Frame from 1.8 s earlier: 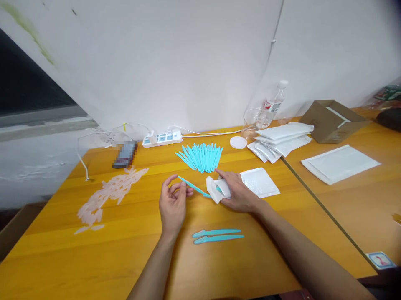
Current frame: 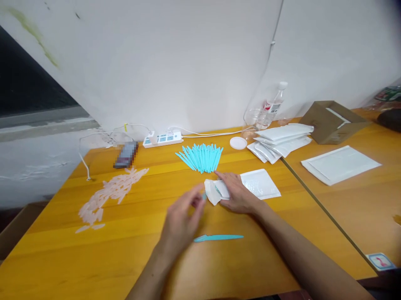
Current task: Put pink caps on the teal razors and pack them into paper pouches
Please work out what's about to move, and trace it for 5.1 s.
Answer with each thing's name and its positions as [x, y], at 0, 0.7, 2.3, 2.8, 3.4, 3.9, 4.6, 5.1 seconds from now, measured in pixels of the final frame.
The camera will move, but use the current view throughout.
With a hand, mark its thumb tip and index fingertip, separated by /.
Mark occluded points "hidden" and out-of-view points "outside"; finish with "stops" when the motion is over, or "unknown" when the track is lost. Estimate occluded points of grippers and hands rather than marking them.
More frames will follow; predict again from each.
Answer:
white padded pouch: [252, 186] [249, 184] [219, 173] [253, 150] [281, 132] stops
left hand: [205, 202]/[207, 193] [214, 197]/[218, 200] [226, 202]/[225, 188] [229, 209]/[218, 184] [190, 197]/[192, 200] [156, 224]/[160, 223] [103, 229]/[105, 227] [176, 200]/[175, 199]
right hand: [220, 198]/[214, 173] [217, 199]/[211, 173] [221, 188]/[228, 153] unknown

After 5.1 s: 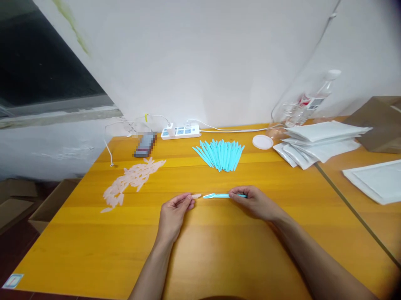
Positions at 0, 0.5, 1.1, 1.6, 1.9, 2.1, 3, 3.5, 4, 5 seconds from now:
teal razor: [224, 196] [225, 200] [225, 205] stops
teal razor: hidden hidden hidden [228, 181] [229, 187] [229, 187] [227, 197] [225, 201] stops
teal razor: hidden hidden hidden hidden hidden hidden hidden hidden [241, 157] [227, 183]
translucent pink cap: [196, 196] [211, 200] hidden hidden hidden hidden hidden hidden hidden hidden
translucent pink cap: hidden hidden hidden hidden hidden [195, 182] [213, 198] hidden hidden hidden
left hand: [193, 196]/[192, 194] [208, 202]/[210, 202] [158, 196]/[158, 194] [149, 178]/[148, 178] [162, 178]/[163, 172] [191, 181]/[190, 179] [213, 202]/[215, 198] [194, 199]/[194, 191] [153, 173]/[153, 172] [203, 181]/[198, 180]
right hand: [230, 195]/[231, 202] [228, 198]/[229, 204] [236, 156]/[237, 162] [232, 184]/[234, 187] [231, 188]/[232, 193] [231, 189]/[232, 194] [229, 199]/[229, 204] [241, 160]/[245, 165] [241, 156]/[243, 161] [228, 185]/[223, 184]

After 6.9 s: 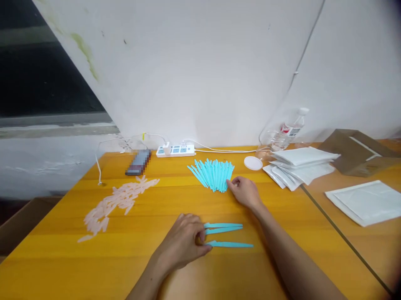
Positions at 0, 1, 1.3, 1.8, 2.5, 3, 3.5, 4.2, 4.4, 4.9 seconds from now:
teal razor: hidden [223, 205] [223, 206] [220, 226] [230, 256] stops
teal razor: hidden hidden hidden hidden hidden [231, 197] [222, 211] [223, 211] [224, 210] [221, 220]
translucent pink cap: hidden [181, 193] [196, 206] [204, 227] hidden hidden hidden hidden hidden hidden
translucent pink cap: hidden hidden hidden hidden hidden hidden [202, 209] [204, 212] [202, 209] [209, 221]
left hand: [209, 248]/[202, 245] [177, 196]/[180, 192] [193, 206]/[192, 204] [210, 231]/[215, 229] [169, 196]/[171, 194] [153, 188]/[154, 189] [198, 207]/[197, 207] [203, 213]/[202, 210] [201, 211]/[202, 210] [212, 224]/[215, 221]
right hand: [228, 181]/[232, 187] [233, 207]/[233, 209] [230, 207]/[229, 210] [230, 218]/[236, 228] [227, 175]/[230, 180] [235, 198]/[235, 201] [224, 210]/[223, 216] [224, 210]/[224, 216] [225, 210]/[224, 215] [223, 220]/[223, 225]

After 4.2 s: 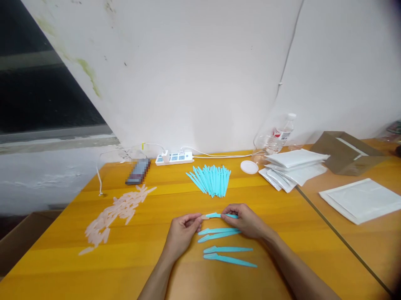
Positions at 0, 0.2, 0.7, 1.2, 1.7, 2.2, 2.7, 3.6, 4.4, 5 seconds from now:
teal razor: [228, 249] [228, 249] [228, 249] [229, 248] [231, 243] [225, 239] stops
teal razor: [229, 260] [229, 260] [229, 260] [232, 257] [233, 247] [225, 245] stops
teal razor: [222, 216] [222, 214] [220, 224] [233, 265] [231, 253] [224, 252] stops
teal razor: hidden hidden hidden hidden hidden [226, 190] [221, 209] [217, 211] [218, 213] [231, 259]
translucent pink cap: [203, 217] [201, 214] [208, 226] hidden hidden hidden hidden hidden hidden hidden
left hand: [202, 218]/[202, 216] [200, 217]/[201, 216] [211, 229]/[214, 225] [208, 264]/[213, 252] [228, 259]/[233, 235] [150, 206]/[150, 198] [163, 202]/[164, 201] [197, 214]/[200, 215] [200, 213]/[203, 214] [214, 264]/[220, 257]
right hand: [222, 215]/[223, 220] [223, 214]/[223, 220] [221, 224]/[222, 229] [234, 201]/[236, 206] [225, 183]/[228, 188] [233, 192]/[234, 196] [228, 207]/[232, 213] [226, 209]/[232, 217] [224, 211]/[230, 220] [229, 188]/[235, 194]

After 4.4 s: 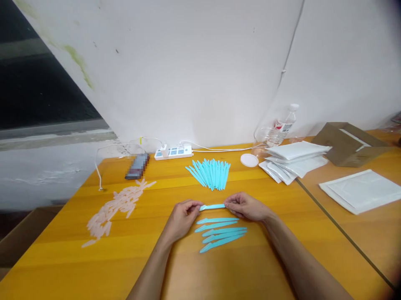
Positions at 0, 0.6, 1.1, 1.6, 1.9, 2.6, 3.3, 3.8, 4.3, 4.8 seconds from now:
teal razor: [218, 206] [231, 250] stops
teal razor: hidden hidden [229, 174] [224, 201] [222, 205] [222, 206] [229, 190] [218, 203] [237, 257] [229, 254]
translucent pink cap: hidden hidden hidden hidden [193, 207] [199, 211] [200, 207] [202, 204] hidden hidden
left hand: [200, 206]/[203, 206] [214, 254]/[220, 248] [146, 196]/[148, 191] [175, 192]/[176, 191] [195, 205]/[196, 202] [198, 212]/[200, 213] [235, 214]/[235, 215] [199, 202]/[199, 207] [214, 259]/[220, 250] [213, 266]/[220, 242]
right hand: [223, 204]/[230, 212] [229, 181]/[235, 187] [226, 176]/[231, 181] [229, 202]/[230, 207] [226, 206]/[227, 211] [227, 207]/[227, 213] [233, 190]/[237, 197] [224, 204]/[224, 209] [234, 193]/[233, 200] [234, 186]/[236, 191]

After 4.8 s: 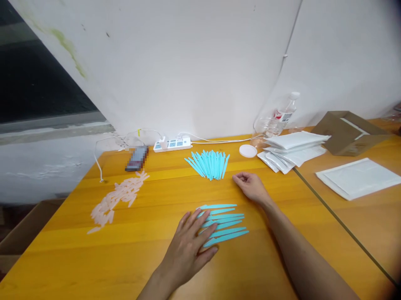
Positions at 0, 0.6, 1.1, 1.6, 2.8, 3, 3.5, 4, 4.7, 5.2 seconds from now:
teal razor: hidden [238, 169] [224, 183] [216, 192] [233, 251] [229, 246] stops
teal razor: hidden hidden hidden hidden hidden hidden hidden hidden [223, 166] [227, 186]
left hand: [211, 247]/[218, 226] [160, 205]/[160, 194] [142, 187]/[141, 186] [187, 198]/[189, 197] [219, 259]/[222, 244] [214, 249]/[215, 235] [200, 228]/[209, 216] [201, 244]/[214, 231] [139, 197]/[143, 193] [132, 201]/[133, 200]
right hand: [232, 175]/[234, 180] [235, 170]/[239, 172] [228, 185]/[222, 183] [219, 195]/[214, 193] [231, 189]/[230, 189] [231, 187]/[230, 189] [231, 185]/[230, 187] [231, 185]/[230, 187] [221, 169]/[224, 173] [234, 186]/[236, 190]

